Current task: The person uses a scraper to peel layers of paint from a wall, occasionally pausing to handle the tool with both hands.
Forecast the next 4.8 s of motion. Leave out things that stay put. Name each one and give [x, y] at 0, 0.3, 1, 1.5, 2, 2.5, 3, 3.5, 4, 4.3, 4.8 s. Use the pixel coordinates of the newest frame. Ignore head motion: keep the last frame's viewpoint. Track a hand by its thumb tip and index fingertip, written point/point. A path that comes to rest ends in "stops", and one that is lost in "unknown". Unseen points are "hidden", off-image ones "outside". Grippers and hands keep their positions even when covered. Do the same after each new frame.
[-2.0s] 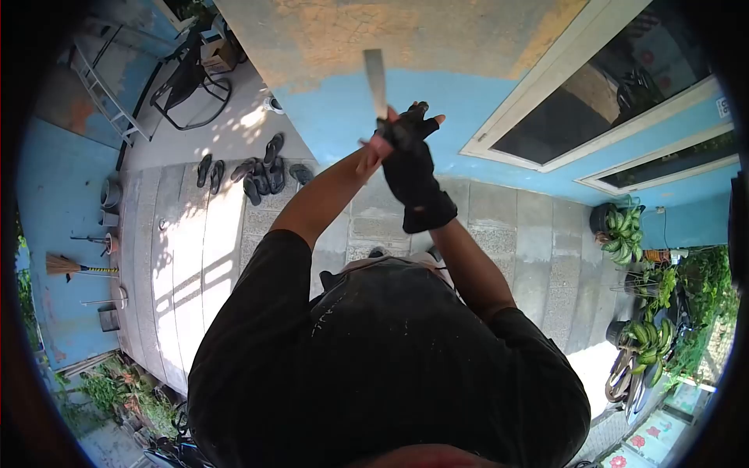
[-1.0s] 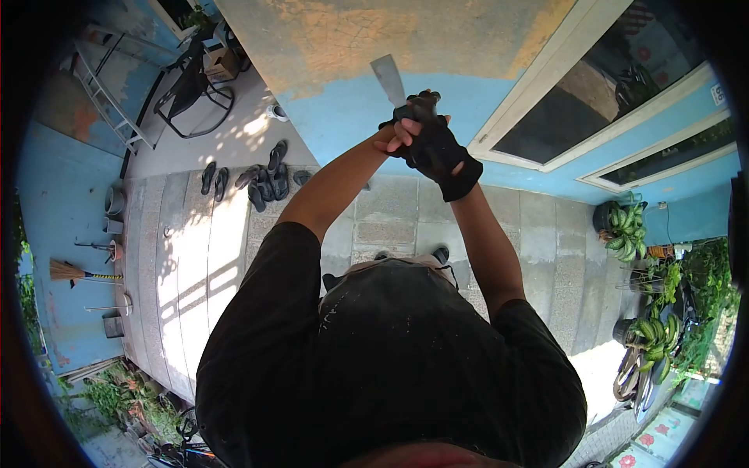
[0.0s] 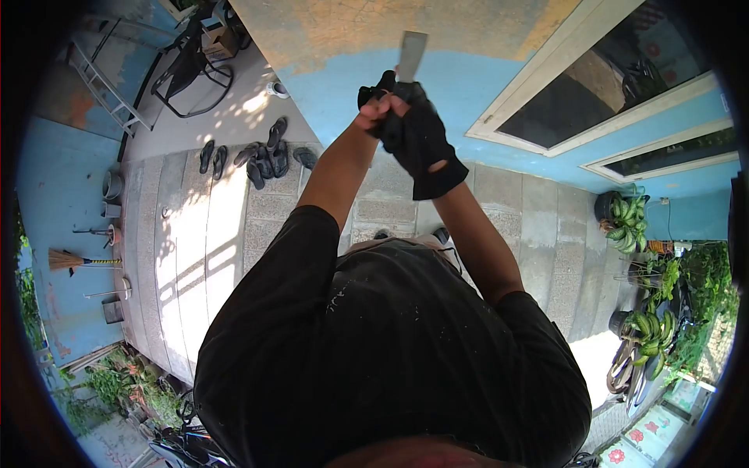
metal paint scraper with dark handle: [407, 70] [410, 78] [489, 97] [509, 81] [572, 37] hidden hidden hidden hidden hidden hidden
left hand: [386, 84]/[402, 90] [400, 92]/[409, 99] [399, 99]/[423, 114] [461, 95]/[499, 101] [562, 42]/[569, 55] unknown
right hand: [395, 100]/[390, 91] [389, 95]/[387, 83] [483, 115]/[478, 99] [511, 103]/[505, 94] [587, 56]/[576, 54] unknown

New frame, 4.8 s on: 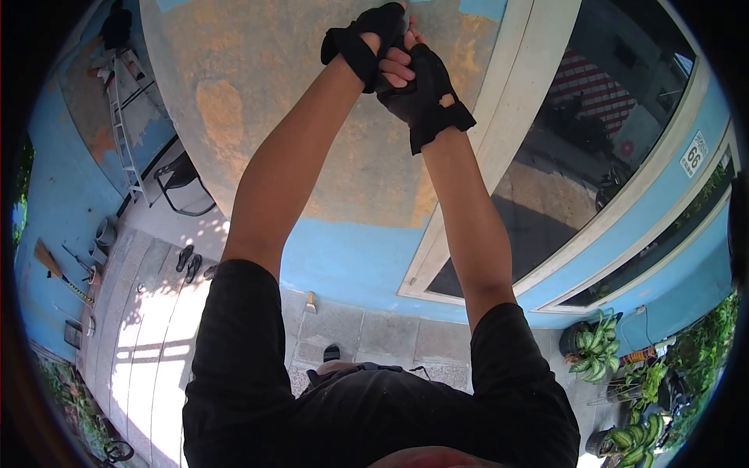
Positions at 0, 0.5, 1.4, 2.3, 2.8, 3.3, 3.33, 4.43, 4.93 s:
left hand: [407, 12]/[414, 30] [405, 11]/[413, 32] [403, 9]/[411, 34] [395, 2]/[399, 31] [410, 9]/[417, 38] outside/[424, 20] outside/[424, 24] outside/[410, 11] outside/[408, 17]
right hand: [413, 36]/[416, 29] [414, 32]/[417, 23] [415, 23]/[417, 25] [408, 15]/[414, 16] [423, 39]/[427, 33] [424, 26]/[430, 24] [423, 30]/[427, 28] [410, 19]/[417, 21] [411, 28]/[414, 29]

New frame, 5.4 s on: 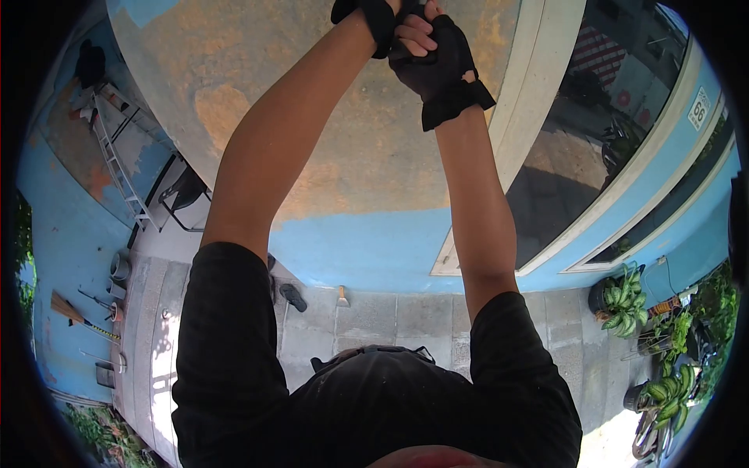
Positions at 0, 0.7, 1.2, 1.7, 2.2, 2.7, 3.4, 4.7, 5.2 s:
metal paint scraper with dark handle: [421, 6] outside [423, 1] outside outside outside outside [425, 236] [419, 272]
left hand: outside outside outside outside outside outside outside [414, 236]/[430, 243] [408, 285]/[434, 286]
right hand: [432, 2]/[433, 16] [435, 2]/outside outside outside outside/[439, 2] outside outside [426, 253]/[427, 242] [428, 288]/[426, 276]

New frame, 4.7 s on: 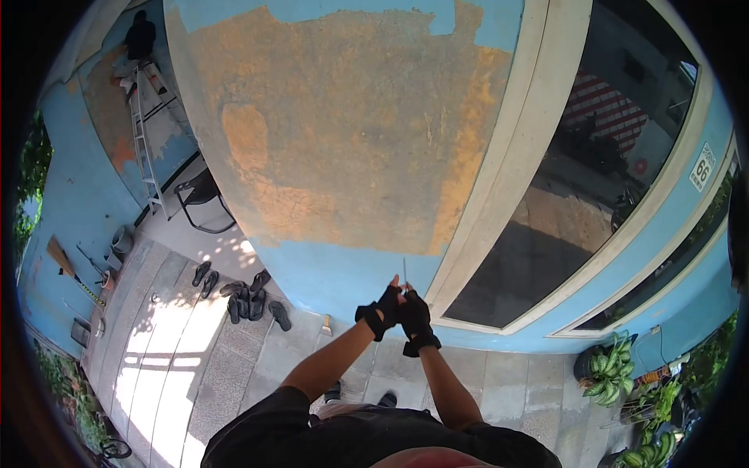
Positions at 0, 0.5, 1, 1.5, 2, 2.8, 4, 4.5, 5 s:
metal paint scraper with dark handle: [405, 278] [394, 311] [370, 351] [361, 386] [370, 377] [388, 326] [434, 253] [429, 227] [453, 91]
left hand: [395, 277]/[411, 287] [381, 321]/[405, 327] [346, 356]/[375, 362] [327, 394]/[356, 408] [358, 379]/[387, 386] [374, 334]/[407, 333] [398, 276]/[431, 272] [429, 223]/[445, 229] [453, 82]/[465, 98]
right hand: [401, 294]/[404, 284] [400, 328]/[401, 317] [365, 378]/[369, 360] [356, 398]/[366, 383] [372, 405]/[381, 388] [395, 349]/[401, 329] [430, 272]/[438, 253] [443, 256]/[429, 251] [471, 108]/[467, 98]

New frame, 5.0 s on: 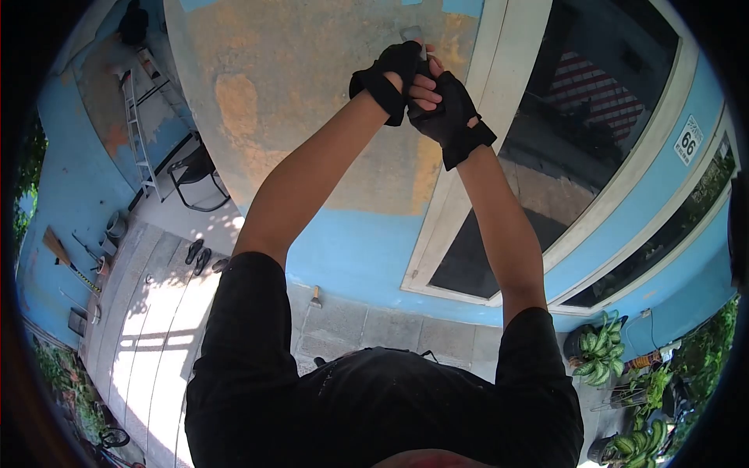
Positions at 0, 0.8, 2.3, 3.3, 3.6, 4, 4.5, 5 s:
metal paint scraper with dark handle: [419, 49] [414, 32] [413, 31] [413, 14] [412, 24] [416, 32] [411, 18] [407, 23]
left hand: [419, 42]/[433, 57] [408, 17]/[420, 31] [410, 15]/[419, 29] [409, 7]/[419, 24] [407, 13]/[417, 30] [412, 13]/[420, 29] [411, 8]/[421, 26] [405, 5]/[413, 24]
right hand: [434, 62]/[429, 52] [417, 41]/[415, 29] [415, 38]/[414, 29] [418, 27]/[421, 25] [416, 36]/[415, 26] [420, 38]/[417, 29] [415, 29]/[414, 22] [409, 31]/[407, 23]

